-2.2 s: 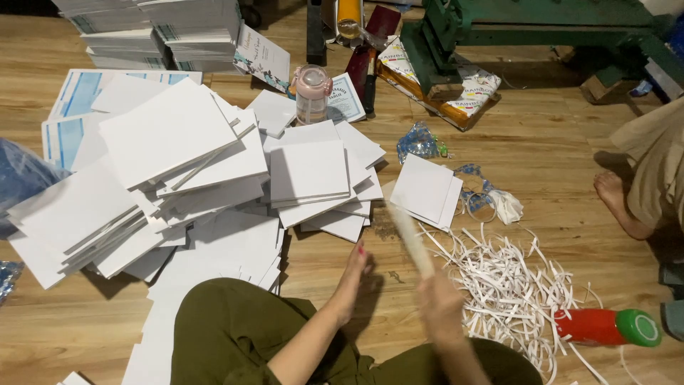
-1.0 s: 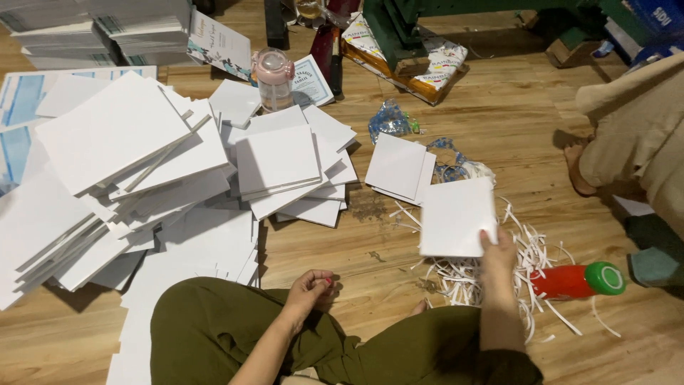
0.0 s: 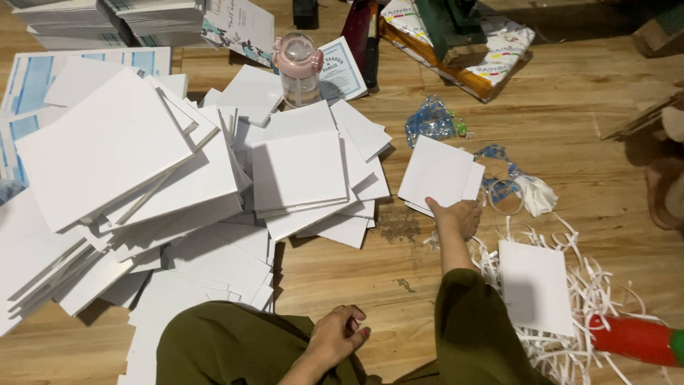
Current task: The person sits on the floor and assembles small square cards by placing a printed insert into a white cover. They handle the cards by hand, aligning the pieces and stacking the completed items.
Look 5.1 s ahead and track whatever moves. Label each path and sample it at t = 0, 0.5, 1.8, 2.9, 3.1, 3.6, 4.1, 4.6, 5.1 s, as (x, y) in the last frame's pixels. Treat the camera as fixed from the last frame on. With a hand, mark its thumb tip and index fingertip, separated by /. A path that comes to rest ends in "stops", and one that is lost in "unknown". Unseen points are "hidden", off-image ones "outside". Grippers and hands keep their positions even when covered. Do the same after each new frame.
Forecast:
booklet with blue printed page: (435, 174) (445, 198) (357, 317) (372, 297) (372, 296) (384, 315) (385, 319) (380, 317) (372, 313)
left hand: (362, 334)/(361, 322) (359, 333)/(358, 322) (334, 305)/(333, 285) (320, 286)/(322, 284) (330, 293)/(331, 290) (346, 310)/(336, 312) (353, 323)/(339, 322) (352, 324)/(338, 322) (338, 319)/(325, 318)
right hand: (427, 200)/(471, 208) (472, 229)/(473, 229) (390, 328)/(391, 308) (415, 305)/(435, 281) (402, 312)/(399, 301) (358, 344)/(361, 339) (361, 354)/(362, 347) (415, 317)/(413, 312) (507, 292)/(514, 294)

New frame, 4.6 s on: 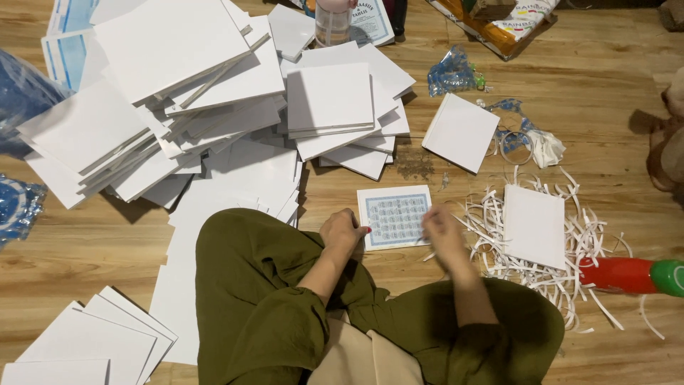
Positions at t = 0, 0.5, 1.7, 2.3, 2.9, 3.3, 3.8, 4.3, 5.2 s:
booklet with blue printed page: (395, 217) (389, 214) (404, 230) (404, 230) (404, 230) (404, 230) (404, 230) (404, 230) hidden
white cover sheet: hidden hidden (285, 163) (411, 188) (389, 199) (388, 207) stops
left hand: (368, 232)/(355, 229) (356, 227)/(345, 225) (306, 184)/(301, 189) (404, 230)/(402, 202) (356, 222)/(350, 217) (357, 223)/(353, 220) (352, 223)/(352, 216) (354, 222)/(352, 219) (349, 227)/(346, 222)
right hand: (425, 223)/(423, 219) (506, 211)/(512, 213) (434, 219)/(433, 210) (434, 213)/(427, 212) (425, 215)/(431, 212) (423, 224)/(427, 222) (426, 226)/(429, 226) (425, 226)/(428, 226) (422, 227)/(424, 225)

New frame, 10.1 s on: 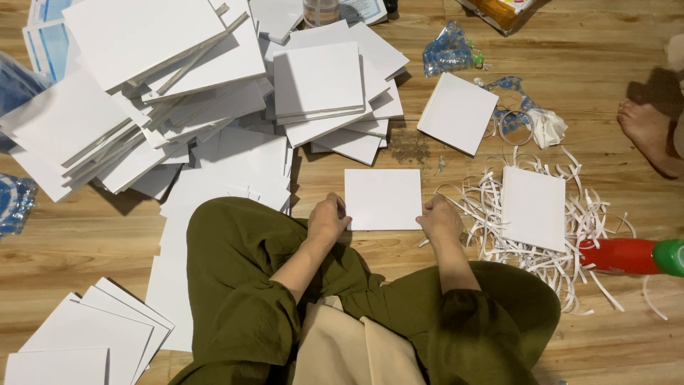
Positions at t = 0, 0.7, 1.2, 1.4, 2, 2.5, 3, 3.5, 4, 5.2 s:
booklet with blue printed page: hidden hidden hidden hidden (390, 205) (349, 71) (323, 72) stops
white cover sheet: (384, 199) (384, 193) (385, 197) (382, 198) (391, 201) (349, 69) (323, 70) stops
booklet with blue printed page: (457, 113) (457, 113) (457, 113) (457, 113) (457, 113) (457, 113) (457, 113) (455, 105) (463, 108) (352, 135)
left hand: (346, 220)/(343, 211) (380, 228)/(372, 210) (356, 230)/(345, 217) (347, 231)/(342, 220) (367, 229)/(363, 216) (331, 116)/(309, 107) (306, 168)/(305, 156) (308, 168)/(311, 159) (310, 170)/(311, 161) (335, 161)/(336, 155)
right hand: (420, 220)/(428, 210) (396, 228)/(406, 219) (417, 231)/(426, 224) (423, 231)/(425, 224) (425, 215)/(433, 221) (479, 174)/(483, 175) (499, 190)/(517, 196) (462, 139)/(481, 139) (472, 135)/(487, 141) (385, 216)/(382, 215)

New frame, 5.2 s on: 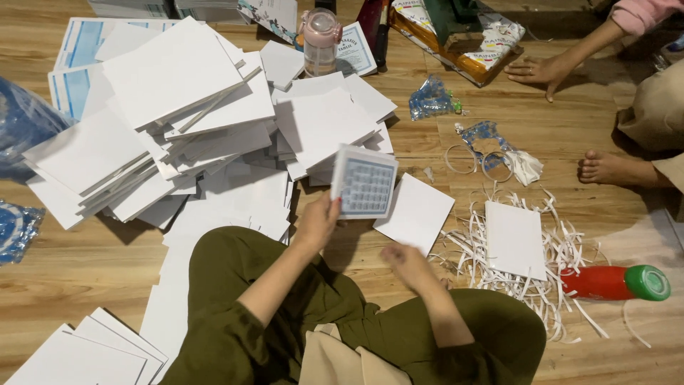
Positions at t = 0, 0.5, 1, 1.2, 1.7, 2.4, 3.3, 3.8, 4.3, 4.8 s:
booklet with blue printed page: (364, 183) (354, 223) (356, 237) (354, 242) (363, 254) (363, 254) (363, 254) (335, 239) (352, 251) (365, 251)
white cover sheet: hidden hidden hidden hidden (343, 223) (375, 215) (296, 159) (337, 176) (360, 202) (357, 206)
left hand: (343, 201)/(342, 196) (332, 231)/(337, 232) (303, 225)/(286, 207) (291, 234)/(266, 222) (369, 256)/(372, 255) (343, 232)/(343, 228) (293, 201)/(291, 195) (320, 212)/(318, 204) (337, 226)/(335, 219) (333, 228)/(327, 220)
right hand: (386, 254)/(382, 253) (410, 230)/(400, 241) (398, 252)/(408, 247) (398, 256)/(406, 250) (407, 230)/(387, 244) (413, 229)/(427, 223) (366, 253)/(363, 248) (332, 263)/(339, 262) (342, 267)/(347, 263) (405, 240)/(410, 237)

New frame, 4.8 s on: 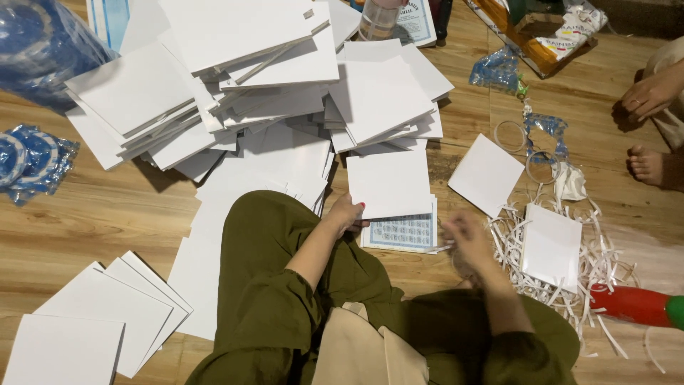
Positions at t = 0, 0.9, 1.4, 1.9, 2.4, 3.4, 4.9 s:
booklet with blue printed page: (400, 231) (372, 198) (372, 198) (372, 198) hidden hidden hidden
white cover sheet: (389, 184) (400, 187) (414, 217) (409, 211) (404, 219) stops
left hand: (362, 204)/(355, 194) (372, 208)/(368, 197) (379, 227)/(372, 223) (367, 226)/(368, 222) (368, 233)/(363, 227) stops
right hand: (442, 225)/(446, 223) (457, 254)/(452, 245) (435, 244)/(432, 234) (441, 237)/(443, 229) (437, 240)/(442, 238) stops

